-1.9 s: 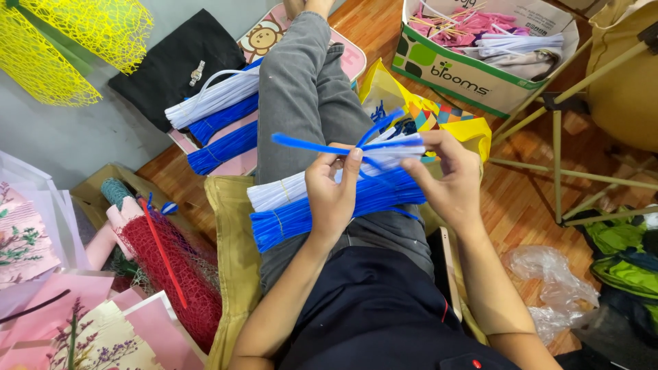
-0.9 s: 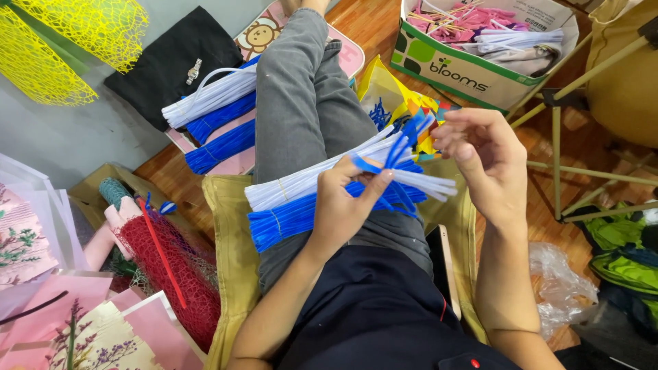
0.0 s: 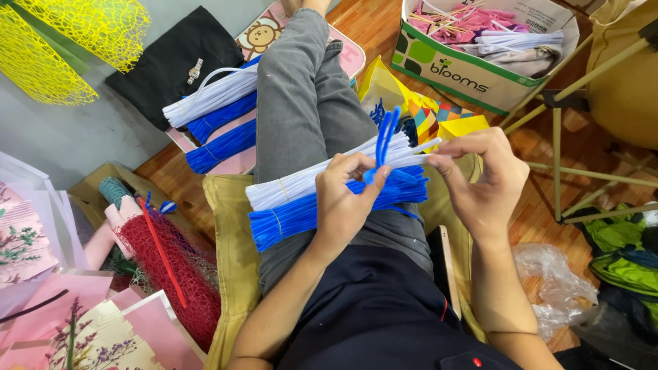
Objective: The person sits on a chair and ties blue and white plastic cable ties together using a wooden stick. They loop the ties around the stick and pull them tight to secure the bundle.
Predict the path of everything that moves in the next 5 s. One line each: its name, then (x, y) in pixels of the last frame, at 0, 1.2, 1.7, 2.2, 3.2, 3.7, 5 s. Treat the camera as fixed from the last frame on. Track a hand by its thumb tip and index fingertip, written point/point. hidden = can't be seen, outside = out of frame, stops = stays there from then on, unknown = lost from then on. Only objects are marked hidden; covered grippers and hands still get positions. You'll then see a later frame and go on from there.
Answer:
blue and white pipe cleaner bunch: (380, 164) (356, 156) (379, 169) (399, 180) (316, 142) (335, 149) (338, 147)
thin wooden stick: hidden hidden hidden hidden (334, 239) hidden (451, 112)
left hand: (387, 168)/(377, 169) (363, 154)/(362, 160) (391, 169)/(379, 174) (406, 181)/(398, 184) (314, 134)/(325, 141) (331, 145)/(330, 154) (335, 151)/(337, 152)
right hand: (422, 150)/(440, 146) (405, 159)/(420, 157) (426, 142)/(429, 143) (417, 160)/(419, 166) (343, 227)/(345, 234) (394, 194)/(382, 197) (450, 130)/(451, 101)

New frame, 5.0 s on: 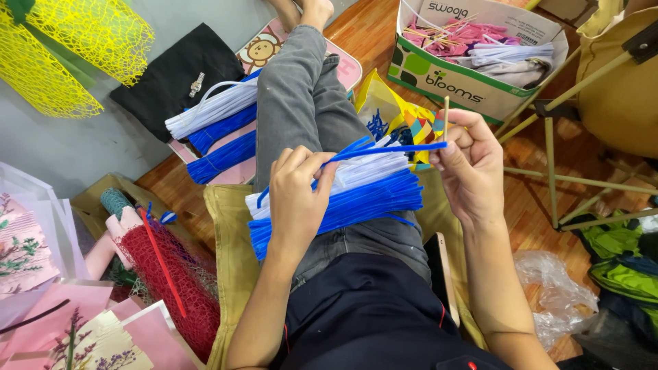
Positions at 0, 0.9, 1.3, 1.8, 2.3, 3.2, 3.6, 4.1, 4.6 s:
blue and white pipe cleaner bunch: (337, 157) (336, 157) (338, 157) (342, 162) (367, 190) (367, 163) (363, 158) (355, 138) (353, 150)
thin wooden stick: (445, 123) (443, 117) (449, 107) (437, 109) (425, 112) (409, 160) (458, 114) (368, 230) (395, 180)
left hand: (334, 161)/(336, 162) (336, 160)/(335, 158) (338, 158)/(338, 158) (341, 161)/(342, 163) (376, 184)/(373, 192) (366, 157)/(375, 167) (362, 155)/(362, 159) (348, 128)/(349, 143) (341, 143)/(351, 149)
right hand: (444, 140)/(445, 113) (444, 137)/(438, 127) (442, 135)/(436, 120) (433, 140)/(427, 128) (441, 125)/(441, 119) (424, 162)/(423, 155) (455, 128)/(458, 133) (393, 211)/(391, 217) (413, 180)/(402, 176)

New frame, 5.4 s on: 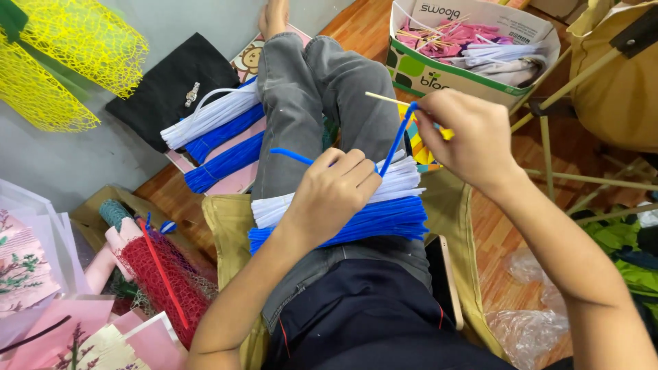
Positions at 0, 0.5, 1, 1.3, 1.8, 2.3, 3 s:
blue and white pipe cleaner bunch: (377, 172) (359, 159) (375, 189) (368, 180) (373, 161) (375, 163) (378, 153)
thin wooden stick: (397, 102) (388, 145) (380, 241) (380, 204) (380, 148) (385, 139) (378, 140)
left hand: (366, 167)/(362, 188) (347, 154)/(344, 175) (368, 172)/(361, 186) (360, 167)/(357, 177) (355, 170)/(360, 172) (374, 169)/(371, 166) (372, 154)/(368, 155)
right hand: (415, 114)/(419, 112) (416, 148)/(416, 157) (400, 228)/(399, 229) (410, 180)/(413, 186) (410, 153)/(412, 154) (412, 150)/(411, 145) (408, 149)/(408, 147)

